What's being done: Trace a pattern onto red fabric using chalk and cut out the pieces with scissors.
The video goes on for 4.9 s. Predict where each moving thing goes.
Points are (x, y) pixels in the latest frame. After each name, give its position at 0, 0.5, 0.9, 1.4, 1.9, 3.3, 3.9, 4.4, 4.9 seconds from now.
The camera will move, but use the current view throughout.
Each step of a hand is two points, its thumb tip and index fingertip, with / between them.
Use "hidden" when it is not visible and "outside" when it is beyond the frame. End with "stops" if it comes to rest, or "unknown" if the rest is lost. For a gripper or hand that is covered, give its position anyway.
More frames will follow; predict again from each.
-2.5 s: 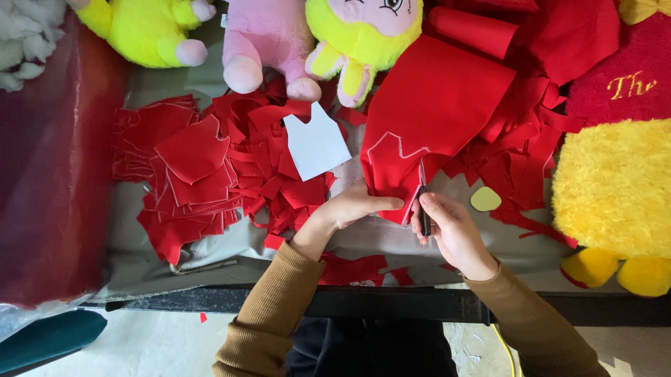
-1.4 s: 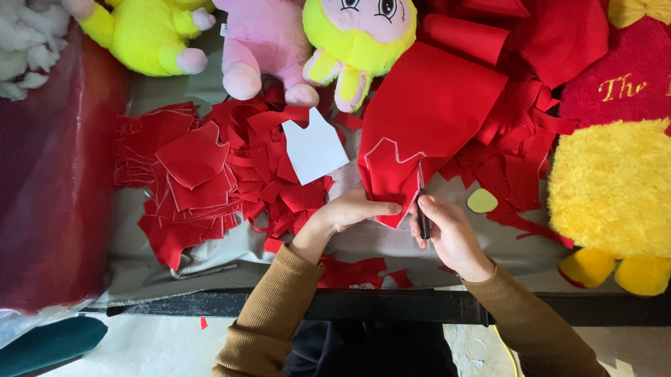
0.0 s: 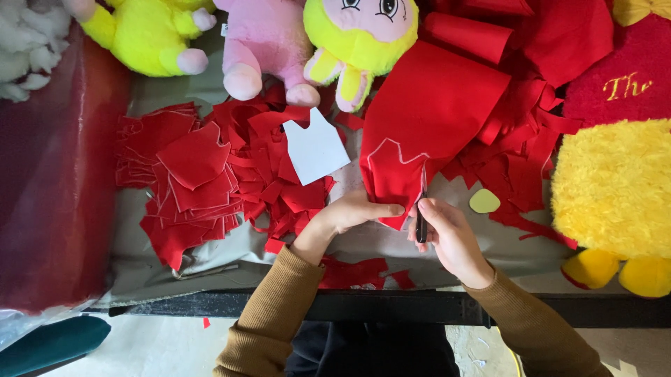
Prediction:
left hand: (406, 213)/(405, 191) (407, 212)/(405, 193) (395, 177)/(389, 161) (414, 181)/(407, 187) (421, 190)/(410, 189) (417, 187)/(408, 187) stops
right hand: (423, 201)/(411, 212) (422, 199)/(412, 213) (418, 201)/(409, 215) (414, 202)/(405, 211) (406, 201)/(402, 218) (417, 202)/(412, 215) stops

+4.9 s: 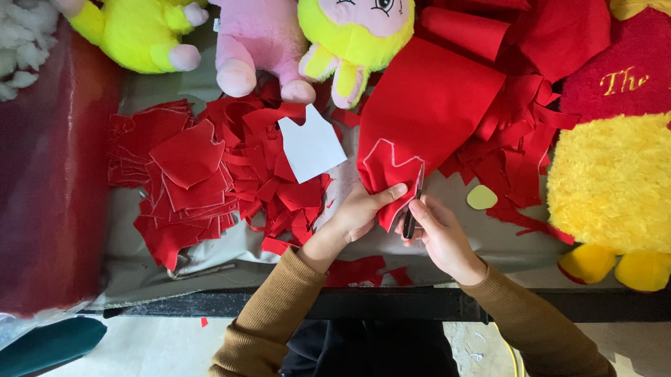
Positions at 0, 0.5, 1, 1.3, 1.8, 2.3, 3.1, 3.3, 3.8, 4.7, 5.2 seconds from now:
black-handled scissors: (414, 201) (417, 200) (419, 197) (421, 198) (422, 196) (424, 195) (430, 173) (430, 174) (431, 174) (425, 173) (424, 172)
right hand: (414, 201)/(407, 214) (415, 199)/(409, 215) (419, 196)/(415, 212) (420, 196)/(414, 210) (424, 194)/(415, 205) (426, 193)/(414, 205) (438, 170)/(426, 192) (439, 171)/(431, 193) (441, 173)/(438, 195) (433, 172)/(431, 191) (432, 172)/(433, 190)

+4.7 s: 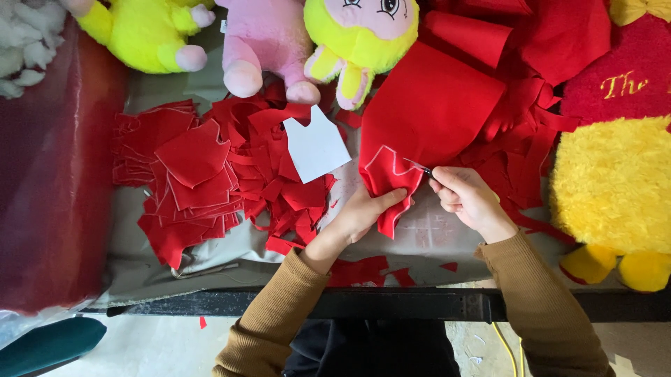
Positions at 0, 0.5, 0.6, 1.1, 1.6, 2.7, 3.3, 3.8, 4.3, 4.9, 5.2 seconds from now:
black-handled scissors: (428, 172) (427, 171) (425, 170) (423, 168) (420, 167) (418, 167) (431, 169) (414, 170) (414, 172) (398, 163) (393, 160)
chalk-outlined red fabric piece: (391, 183) (391, 183) (393, 184) (391, 183) (394, 186) (397, 191) (392, 193) (364, 190) (376, 192) stops
left hand: (414, 192)/(405, 184) (413, 193)/(404, 186) (416, 194)/(408, 185) (415, 193)/(406, 184) (416, 197)/(407, 187) (419, 201)/(410, 193) (397, 172)/(393, 173) (382, 178)/(376, 172) (366, 169)/(369, 160) (385, 170)/(379, 170) (387, 167)/(379, 167)
right hand: (436, 171)/(434, 190) (435, 171)/(436, 189) (435, 169)/(436, 187) (433, 167)/(435, 187) (428, 165)/(430, 184) (426, 163)/(432, 184) (437, 165)/(440, 188) (420, 165)/(429, 191) (420, 168)/(428, 190) (400, 155)/(408, 184) (394, 154)/(401, 181)

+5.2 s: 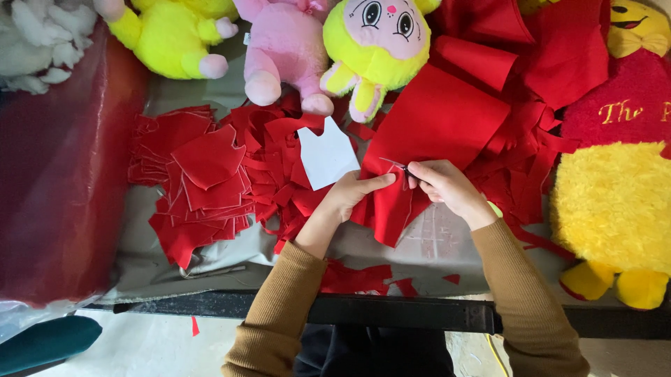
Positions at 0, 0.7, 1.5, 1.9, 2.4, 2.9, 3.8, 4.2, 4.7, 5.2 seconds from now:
black-handled scissors: (406, 169) (404, 168) (397, 166) (394, 164) (392, 163) (434, 169) (415, 188) (437, 154) (389, 201) (399, 193)
chalk-outlined red fabric piece: (384, 201) (382, 202) (382, 203) (382, 205) (382, 204) (385, 184) (371, 203) (393, 163) (355, 137) (385, 147)
left hand: (400, 175)/(391, 176) (399, 177)/(392, 176) (400, 180)/(393, 179) (403, 185)/(394, 179) (404, 184)/(396, 178) (389, 166)/(388, 159) (393, 185)/(399, 181) (392, 165)/(394, 177) (365, 160)/(365, 158) (379, 160)/(374, 166)
right hand: (407, 164)/(413, 189) (409, 166)/(416, 189) (400, 162)/(409, 184) (396, 161)/(407, 182) (395, 160)/(407, 180) (440, 165)/(434, 184) (424, 189)/(418, 206) (441, 161)/(435, 160) (385, 209)/(379, 209) (398, 192)/(393, 202)

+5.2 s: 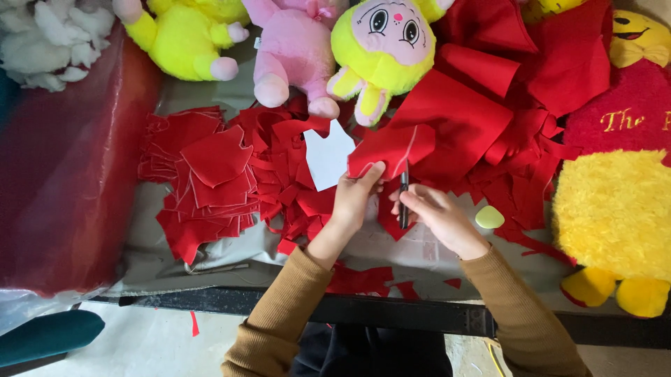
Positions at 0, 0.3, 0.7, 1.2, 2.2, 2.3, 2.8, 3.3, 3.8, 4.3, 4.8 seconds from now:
chalk-outlined red fabric piece: (391, 150) (363, 137) (370, 156) (374, 157) stops
left hand: (384, 163)/(380, 169) (362, 157)/(359, 157) (394, 171)/(383, 169) (397, 174)/(386, 173) (396, 175)/(386, 167) (397, 175)/(388, 168) (396, 177)/(383, 169) (396, 179)/(384, 172) (406, 179)/(394, 169) (403, 180)/(391, 169) (397, 177)/(386, 172)

